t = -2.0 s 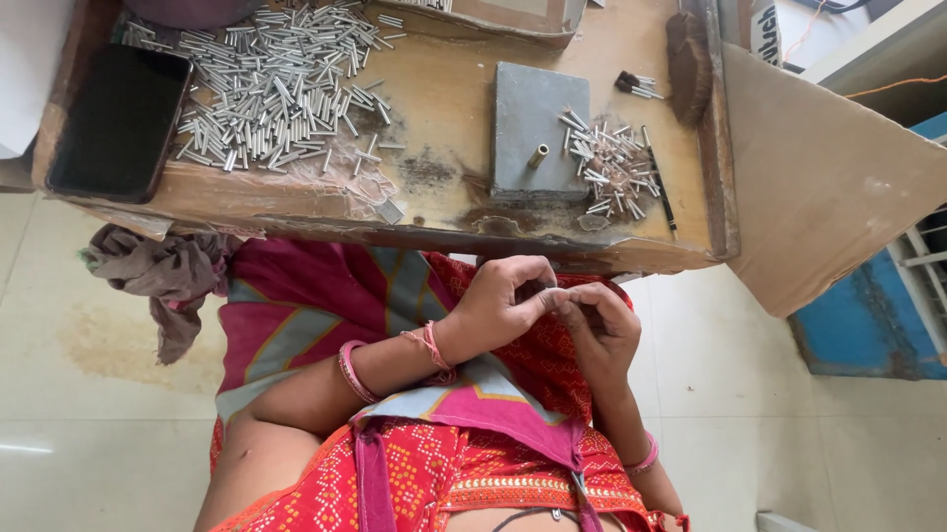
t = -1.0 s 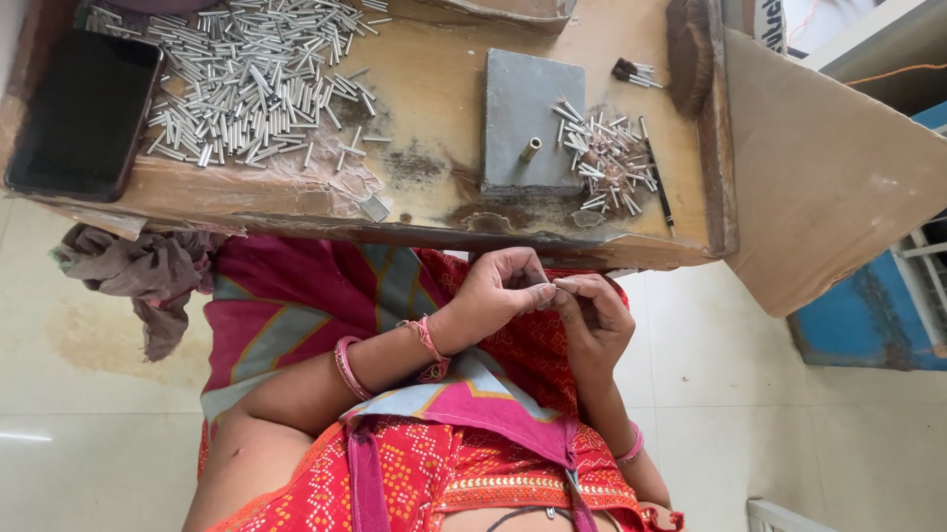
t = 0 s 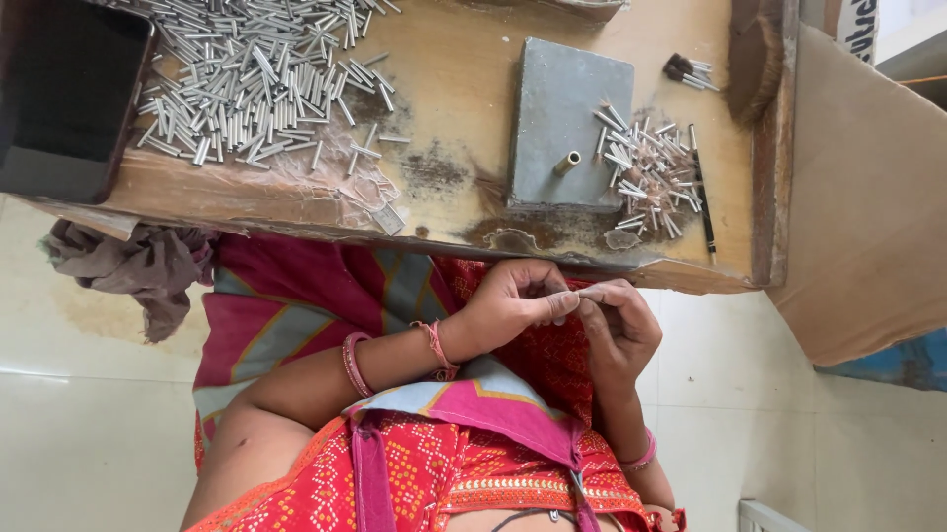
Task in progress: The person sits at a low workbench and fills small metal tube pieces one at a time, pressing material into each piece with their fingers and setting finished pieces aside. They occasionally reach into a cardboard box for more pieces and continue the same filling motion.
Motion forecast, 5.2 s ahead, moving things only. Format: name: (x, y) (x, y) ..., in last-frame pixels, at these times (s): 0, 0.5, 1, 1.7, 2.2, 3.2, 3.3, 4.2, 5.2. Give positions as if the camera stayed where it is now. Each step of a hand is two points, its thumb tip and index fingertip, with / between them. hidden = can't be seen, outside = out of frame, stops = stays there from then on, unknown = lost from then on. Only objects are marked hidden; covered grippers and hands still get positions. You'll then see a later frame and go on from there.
small silver metal tube: (583, 294) (581, 297) (597, 302) (579, 293) (582, 292) hidden hidden (584, 284) (717, 191)
left hand: (572, 301)/(565, 307) (574, 303)/(553, 299) (587, 311)/(565, 310) (573, 294)/(558, 302) (573, 290)/(560, 299) (567, 305)/(545, 311) (567, 305)/(544, 313) (581, 296)/(569, 299) (507, 191)/(497, 173)
right hand: (585, 301)/(586, 295) (579, 301)/(585, 297) (592, 306)/(599, 300) (574, 307)/(582, 298) (576, 302)/(585, 297) (568, 314)/(567, 299) (566, 314)/(564, 300) (586, 293)/(589, 285) (722, 197)/(720, 196)

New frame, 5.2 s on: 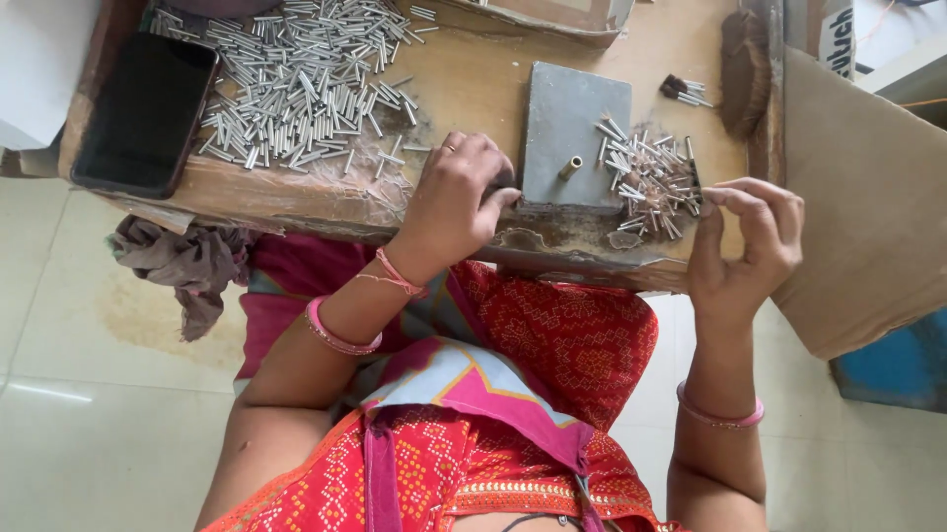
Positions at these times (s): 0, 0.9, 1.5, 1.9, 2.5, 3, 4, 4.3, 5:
brass tube: (570, 168) (570, 168) (570, 168) (584, 135) (550, 151) (525, 163) (525, 163) hidden hidden
thin black paintbrush: (694, 170) (694, 170) (694, 170) (743, 167) (790, 155) (763, 115) (743, 159) (739, 168) (739, 168)
brown bristle bundle: (744, 103) (744, 103) (744, 103) (744, 103) (744, 103) (744, 103) (744, 103) (744, 103) (772, 55)
small dark tuft of bristles: (503, 177) (499, 167) (516, 131) hidden hidden hidden hidden hidden hidden
left hand: (512, 196)/(503, 179) (516, 168)/(515, 162) (528, 145)/(529, 133) (583, 143)/(574, 126) (569, 157)/(570, 134) (602, 256)/(618, 221) (643, 160)/(677, 131) (756, 84)/(755, 66) outside/(771, 17)
right hand: (710, 199)/(707, 197) (794, 111)/(798, 91) (738, 185)/(743, 170) (725, 191)/(743, 185) (746, 148)/(747, 139) (723, 130)/(732, 119) (741, 199)/(774, 161) (799, 111)/(804, 95) (764, 77)/(773, 41)

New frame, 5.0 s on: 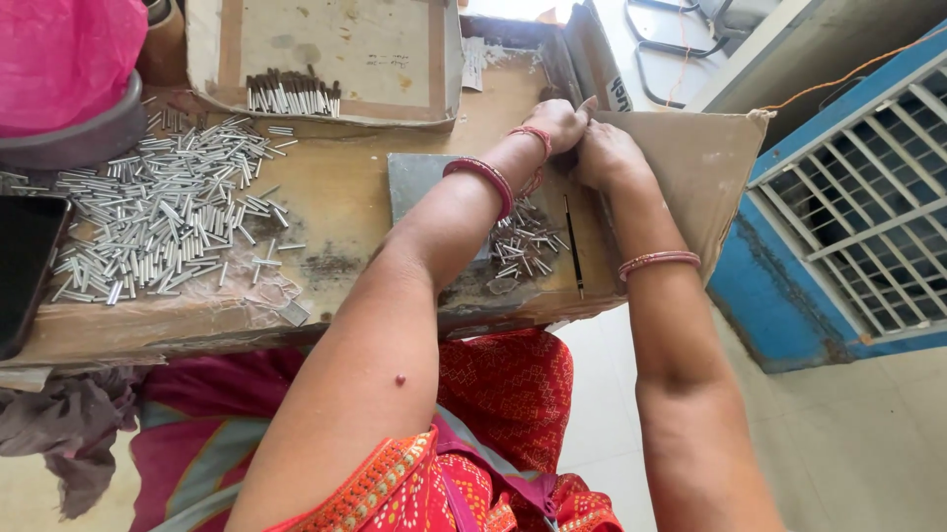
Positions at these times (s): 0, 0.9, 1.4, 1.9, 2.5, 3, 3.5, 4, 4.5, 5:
brown bristle bundle: (567, 157) (582, 195) (592, 188) (595, 137) (340, 245) (350, 232) (341, 225) (318, 202) (314, 203) (354, 221)
small dark tuft of bristles: hidden hidden hidden hidden hidden hidden (173, 218) (158, 228) (166, 235) (189, 232)
left hand: (595, 97)/(568, 117) (565, 183)/(544, 162) (398, 265)/(384, 230) (427, 250)/(425, 246) (270, 174)/(307, 193) (317, 172)/(352, 163) (203, 222)/(178, 215) (179, 233)/(154, 227) (185, 236)/(162, 232) (207, 231)/(193, 232)
right hand: (576, 166)/(572, 138) (586, 219)/(576, 191) (589, 190)/(592, 179) (589, 133)/(592, 115) (344, 251)/(340, 231) (364, 259)/(340, 189) (349, 240)/(349, 208) (310, 184)/(338, 163) (347, 213)/(269, 199) (352, 246)/(348, 223)

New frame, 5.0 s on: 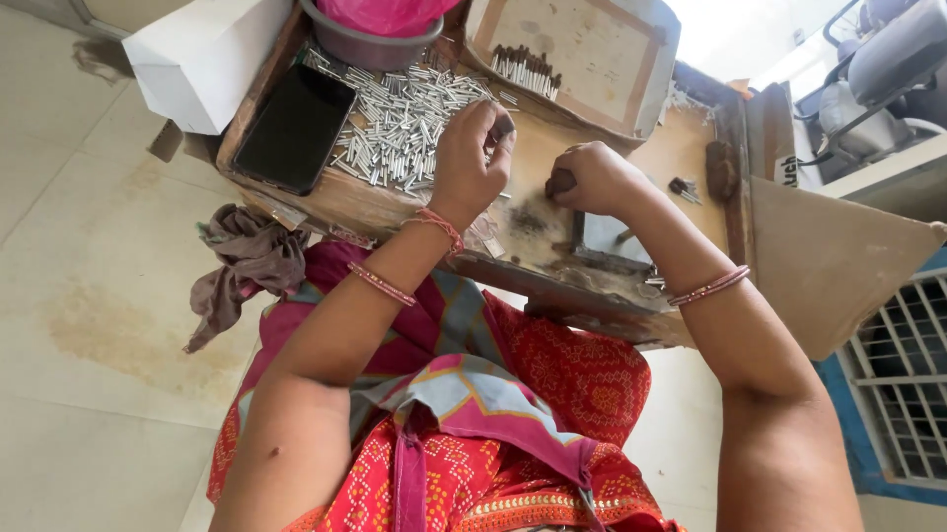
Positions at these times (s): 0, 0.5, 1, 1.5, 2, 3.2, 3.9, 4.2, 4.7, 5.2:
brown bristle bundle: (561, 183) (574, 213) (560, 227) (572, 224) (560, 220) (583, 215) (585, 217) (580, 216) (576, 225) (575, 243)
left hand: (509, 136)/(504, 132) (598, 151)/(588, 151) (557, 196)/(559, 186) (573, 228)/(571, 212) (595, 140)/(589, 144) (615, 142)/(619, 149) (624, 141)/(620, 146) (620, 141)/(613, 148) (616, 144)/(611, 153) (609, 135)/(605, 140)
right hand: (557, 201)/(559, 182) (569, 232)/(570, 208) (571, 235)/(568, 215) (608, 157)/(612, 141) (570, 194)/(572, 176) (704, 138)/(708, 125) (682, 90)/(697, 89) (683, 90)/(694, 89) (690, 75)/(692, 78) (591, 208)/(592, 202)

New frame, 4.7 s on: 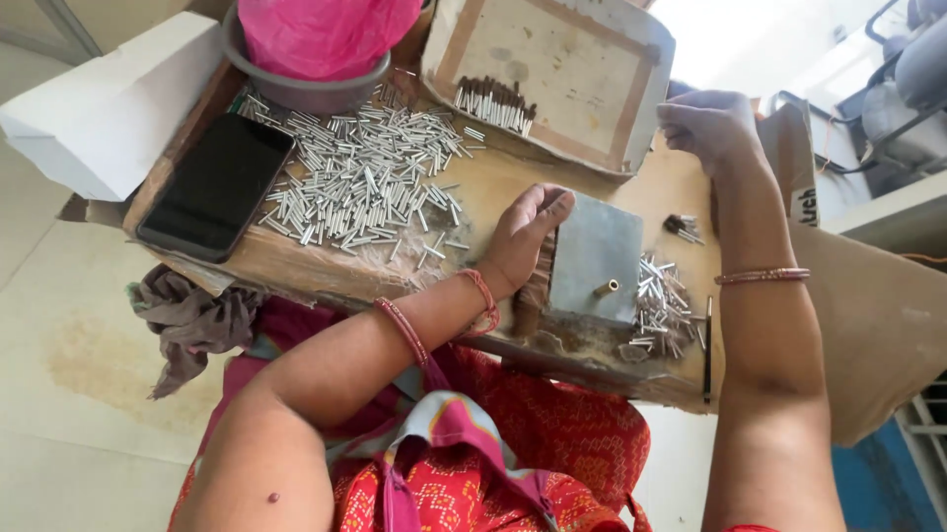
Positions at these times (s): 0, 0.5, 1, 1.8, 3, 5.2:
brown bristle bundle: (534, 281) (529, 309) (525, 300) (531, 255) hidden hidden
left hand: (569, 199)/(572, 202) (562, 189)/(567, 187) (560, 185)/(563, 185) (556, 195)/(558, 187) (592, 297)/(553, 211) (568, 237)/(571, 248)
right hand: (667, 109)/(670, 111) (544, 269)/(546, 261) (545, 255)/(546, 250) (524, 290)/(525, 270) (608, 357)/(614, 343) (538, 312)/(535, 297)

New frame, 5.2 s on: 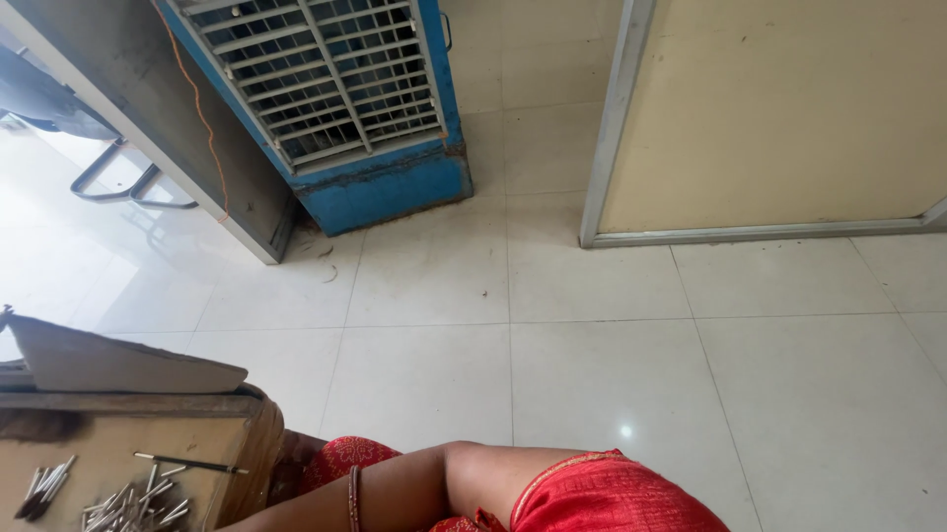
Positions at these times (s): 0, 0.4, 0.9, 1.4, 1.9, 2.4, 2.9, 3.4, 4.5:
left hand: outside/(40, 473) outside outside outside outside outside outside outside outside

